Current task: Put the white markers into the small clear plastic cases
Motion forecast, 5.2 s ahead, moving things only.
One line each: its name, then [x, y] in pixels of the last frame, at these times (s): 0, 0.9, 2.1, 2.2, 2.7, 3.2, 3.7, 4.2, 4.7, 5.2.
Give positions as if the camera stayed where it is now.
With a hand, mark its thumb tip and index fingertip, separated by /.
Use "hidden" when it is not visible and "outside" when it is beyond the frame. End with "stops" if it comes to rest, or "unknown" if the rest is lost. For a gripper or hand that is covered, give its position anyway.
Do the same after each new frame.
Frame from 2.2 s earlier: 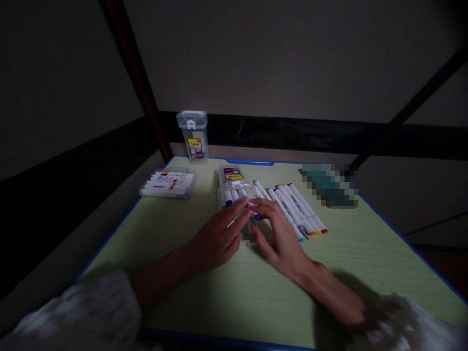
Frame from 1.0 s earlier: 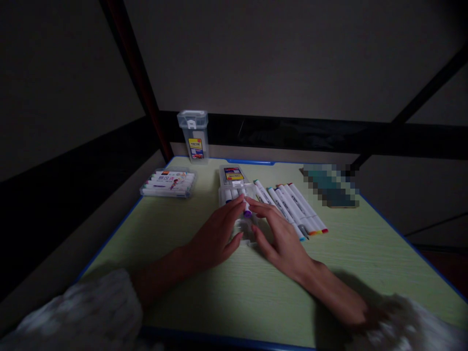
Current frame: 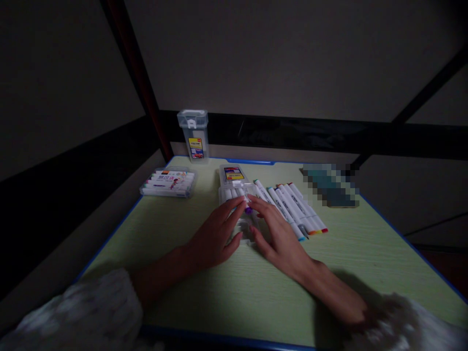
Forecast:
white marker with purple cap: [246, 201] [244, 198] [243, 195] [243, 195] [243, 195] [243, 194] stops

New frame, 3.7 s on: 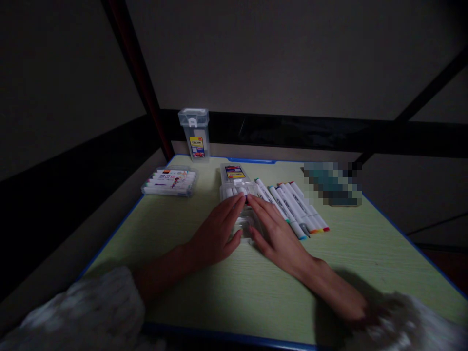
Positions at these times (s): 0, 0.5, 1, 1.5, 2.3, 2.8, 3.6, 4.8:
left hand: [239, 230]/[249, 198] [239, 229]/[250, 199] [239, 230]/[251, 200] [239, 229]/[251, 202] [239, 229]/[251, 204] [239, 229]/[251, 205] [239, 229]/[251, 212] [239, 230]/[248, 216]

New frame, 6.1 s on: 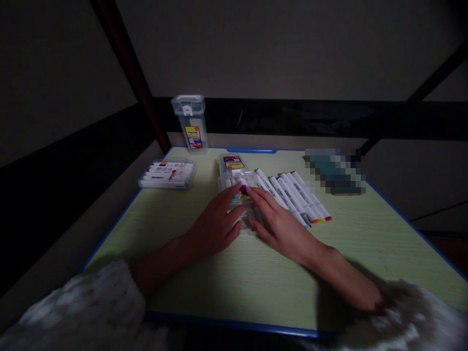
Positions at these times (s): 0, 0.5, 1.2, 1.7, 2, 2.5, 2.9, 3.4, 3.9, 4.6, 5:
clear plastic marker case with white handle: [235, 177] [235, 177] [235, 177] [235, 177] [235, 177] [235, 177] [235, 177] [238, 181] [239, 182] [240, 183] [241, 185]
left hand: [239, 222]/[248, 211] [239, 222]/[247, 210] [239, 221]/[249, 207] [239, 221]/[247, 200] [239, 221]/[248, 199] [237, 220]/[247, 199] [238, 214]/[226, 171] [245, 241]/[220, 170] [239, 250]/[229, 176] [241, 236]/[226, 174] [238, 221]/[229, 176]

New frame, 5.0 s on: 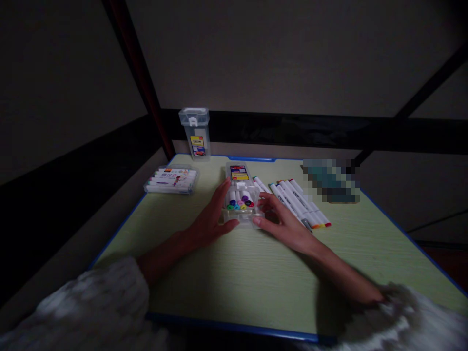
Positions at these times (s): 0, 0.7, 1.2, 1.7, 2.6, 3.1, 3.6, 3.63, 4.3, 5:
left hand: [237, 224]/[230, 183] [233, 209]/[235, 191] [238, 216]/[236, 195] [236, 212]/[236, 199] [240, 214]/[240, 202] [240, 214]/[241, 201] [241, 214]/[243, 200] [241, 215]/[243, 200] [238, 218]/[243, 204] [238, 219]/[245, 206]
right hand: [252, 218]/[255, 197] [250, 222]/[255, 201] [254, 213]/[258, 206] [254, 213]/[259, 209] [256, 216]/[252, 203] [257, 216]/[251, 201] [256, 217]/[248, 199] [256, 217]/[248, 199] [257, 221]/[245, 206] [258, 221]/[245, 208]

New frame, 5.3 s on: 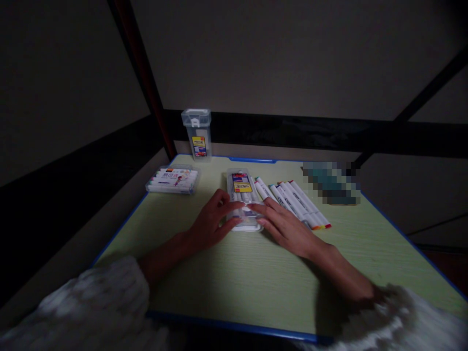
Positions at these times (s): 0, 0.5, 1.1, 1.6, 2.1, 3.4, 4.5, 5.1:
clear plastic marker case with white handle: [244, 198] [244, 202] [250, 207] [273, 217] [268, 215] [255, 185] [247, 185] [245, 190]
left hand: [240, 220]/[244, 206] [237, 226]/[245, 204] [234, 225]/[242, 197] [242, 226]/[246, 196] [243, 223]/[242, 193] [242, 214]/[236, 188] [239, 222]/[234, 205] [243, 220]/[230, 190]
right hand: [259, 222]/[246, 208] [260, 225]/[251, 206] [282, 213]/[267, 201] [309, 193]/[289, 191] [301, 195]/[283, 193] [267, 207]/[269, 198] unknown

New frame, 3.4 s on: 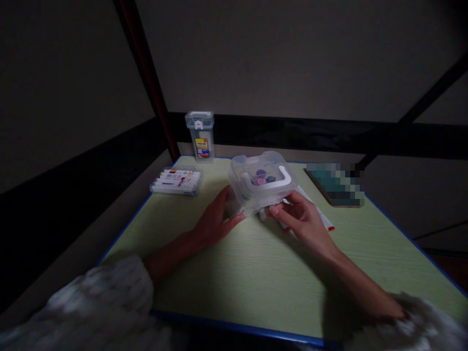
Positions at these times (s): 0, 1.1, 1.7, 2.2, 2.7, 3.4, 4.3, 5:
clear plastic marker case with white handle: [257, 186] [250, 186] [248, 191] [246, 194] [242, 196] [203, 148] [162, 120] [166, 139]
left hand: [244, 215]/[238, 189] [242, 223]/[237, 206] [245, 220]/[232, 191] [250, 228]/[233, 196] [248, 226]/[229, 199] [217, 178]/[195, 158] [180, 136]/[157, 122] [179, 149]/[162, 142]

